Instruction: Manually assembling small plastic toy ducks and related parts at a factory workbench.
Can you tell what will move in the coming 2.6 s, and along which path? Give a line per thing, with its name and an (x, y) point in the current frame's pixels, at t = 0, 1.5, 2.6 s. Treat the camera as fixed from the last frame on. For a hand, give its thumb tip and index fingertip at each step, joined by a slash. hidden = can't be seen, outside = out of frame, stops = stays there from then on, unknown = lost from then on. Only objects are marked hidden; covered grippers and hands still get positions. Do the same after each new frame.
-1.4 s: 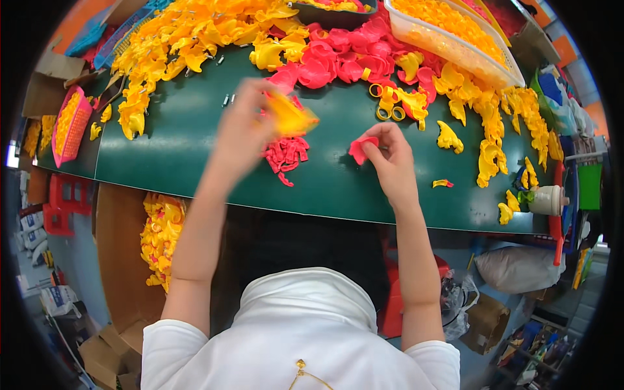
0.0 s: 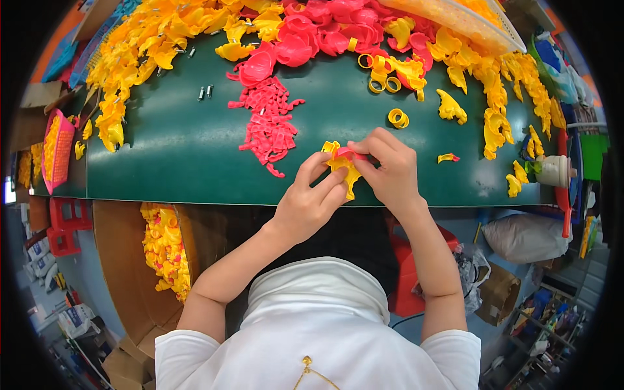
yellow plastic duck body shell: (343, 168) (332, 177) (368, 230)
pink plastic wing piece: (348, 154) (314, 180) (352, 227)
small pink plastic part: hidden (350, 157) (369, 205)
left hand: (342, 193)/(336, 189) (330, 196)/(341, 184) (337, 193)/(384, 203)
right hand: (353, 155)/(356, 147) (354, 161)/(356, 156) (391, 196)/(385, 183)

